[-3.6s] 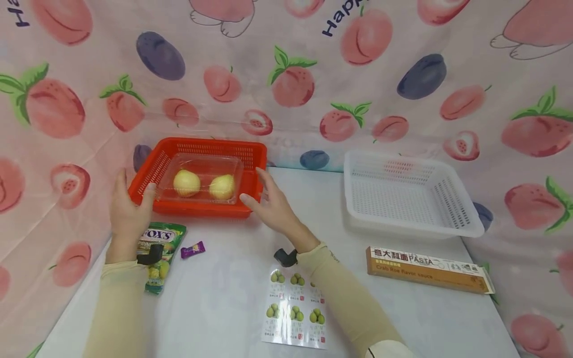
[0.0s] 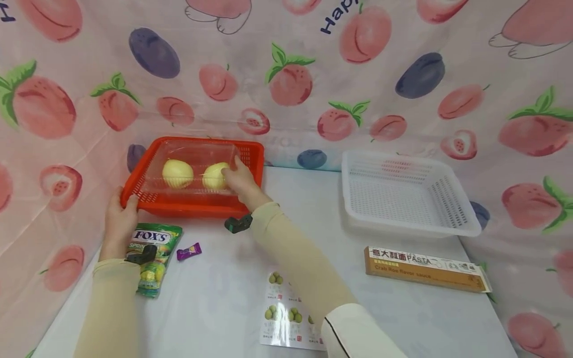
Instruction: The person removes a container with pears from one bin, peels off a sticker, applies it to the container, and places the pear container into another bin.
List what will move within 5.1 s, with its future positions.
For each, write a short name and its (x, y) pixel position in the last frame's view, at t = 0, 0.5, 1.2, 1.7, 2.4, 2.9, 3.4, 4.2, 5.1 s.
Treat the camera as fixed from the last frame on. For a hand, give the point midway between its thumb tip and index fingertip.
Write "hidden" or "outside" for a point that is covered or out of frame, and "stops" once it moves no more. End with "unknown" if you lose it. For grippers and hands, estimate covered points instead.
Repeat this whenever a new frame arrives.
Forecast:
clear plastic container with two pears: (192, 168) (197, 161) (261, 160) (289, 185) (305, 234) (302, 244) (302, 235) (301, 228) (301, 227)
left hand: (129, 189) (129, 189) (128, 191) (128, 191) (129, 191) (129, 191) (130, 191) (130, 191) (159, 182)
right hand: (232, 161) (244, 152) (307, 155) (338, 181) (352, 226) (344, 237) (343, 231) (339, 223) (359, 234)

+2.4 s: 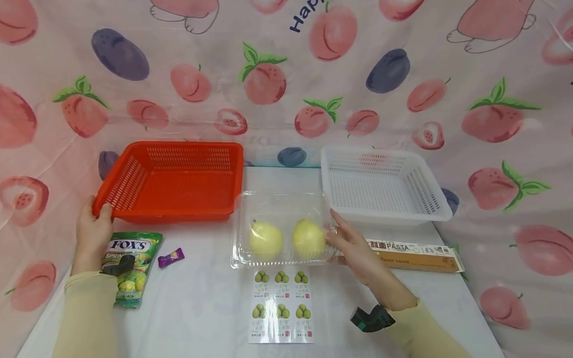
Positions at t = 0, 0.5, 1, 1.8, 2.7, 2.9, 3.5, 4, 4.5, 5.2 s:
left hand: (101, 199) (101, 199) (102, 199) (102, 199) (132, 187) (168, 204) (228, 248) (251, 264) (256, 270) (260, 272)
right hand: (331, 220) (324, 231) (323, 226) (320, 217) (338, 227) (337, 234) (314, 257) (295, 270) (291, 275) (288, 279)

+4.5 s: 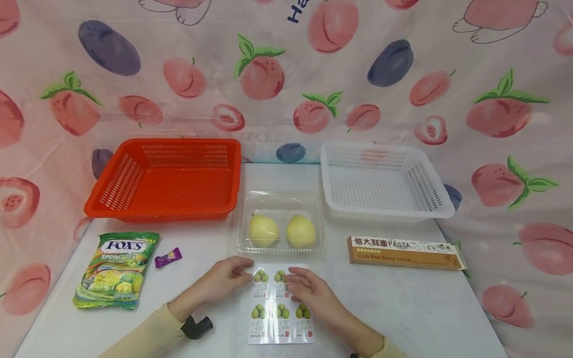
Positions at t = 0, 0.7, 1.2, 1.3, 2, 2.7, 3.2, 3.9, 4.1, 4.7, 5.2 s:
sheet of pear stickers: (281, 303) (281, 303) (286, 311) (286, 312) (289, 316) (291, 317) (288, 315) (286, 314) stops
pear label sticker: (261, 282) (261, 282) (262, 293) (263, 294) (272, 296) (276, 295) (275, 291) (272, 291) (274, 287) (285, 260) (288, 233)
left hand: (255, 270) (259, 272) (260, 280) (261, 282) (268, 283) (270, 282) (269, 279) (263, 278) (259, 279) (252, 278) (263, 253)
right hand: (290, 275) (288, 279) (289, 280) (290, 279) (290, 286) (285, 285) (284, 286) (282, 286) (284, 282) (295, 258) (299, 234)

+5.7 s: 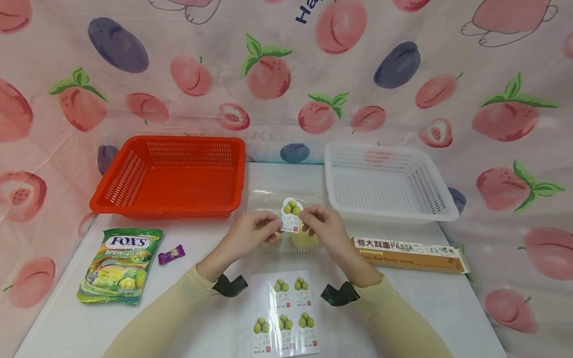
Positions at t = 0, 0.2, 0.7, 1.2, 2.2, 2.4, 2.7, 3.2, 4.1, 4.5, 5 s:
left hand: (284, 226) (285, 222) (283, 219) (283, 219) (280, 222) (280, 222) (281, 223) (275, 214) (233, 222) (235, 232) (242, 227)
right hand: (301, 215) (300, 211) (298, 207) (297, 209) (296, 213) (296, 214) (295, 214) (300, 207) (430, 179) (463, 186) (464, 201)

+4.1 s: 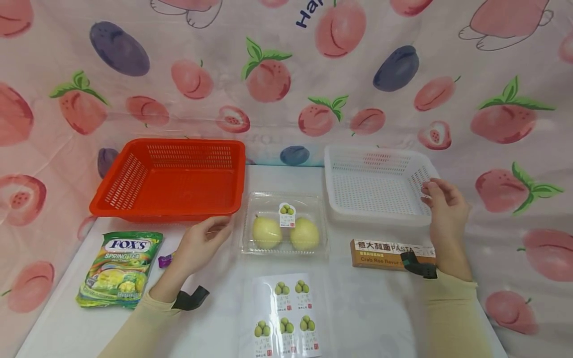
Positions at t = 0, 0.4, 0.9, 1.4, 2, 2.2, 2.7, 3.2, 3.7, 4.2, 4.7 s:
clear plastic container with two pears: (285, 225) (285, 225) (285, 225) (285, 225) (285, 225) (285, 225) (283, 234) (288, 236) (305, 213) (339, 182) (371, 174)
pear label sticker: (287, 215) (287, 215) (287, 215) (287, 215) (287, 215) (287, 216) (286, 225) (291, 225) (308, 202) (343, 169) (374, 159)
left hand: (233, 224) (235, 234) (243, 229) (250, 223) (250, 223) (250, 225) (246, 231) (246, 231) (260, 208) (294, 176) (327, 167)
right hand: (430, 181) (462, 188) (464, 202) (451, 206) stops

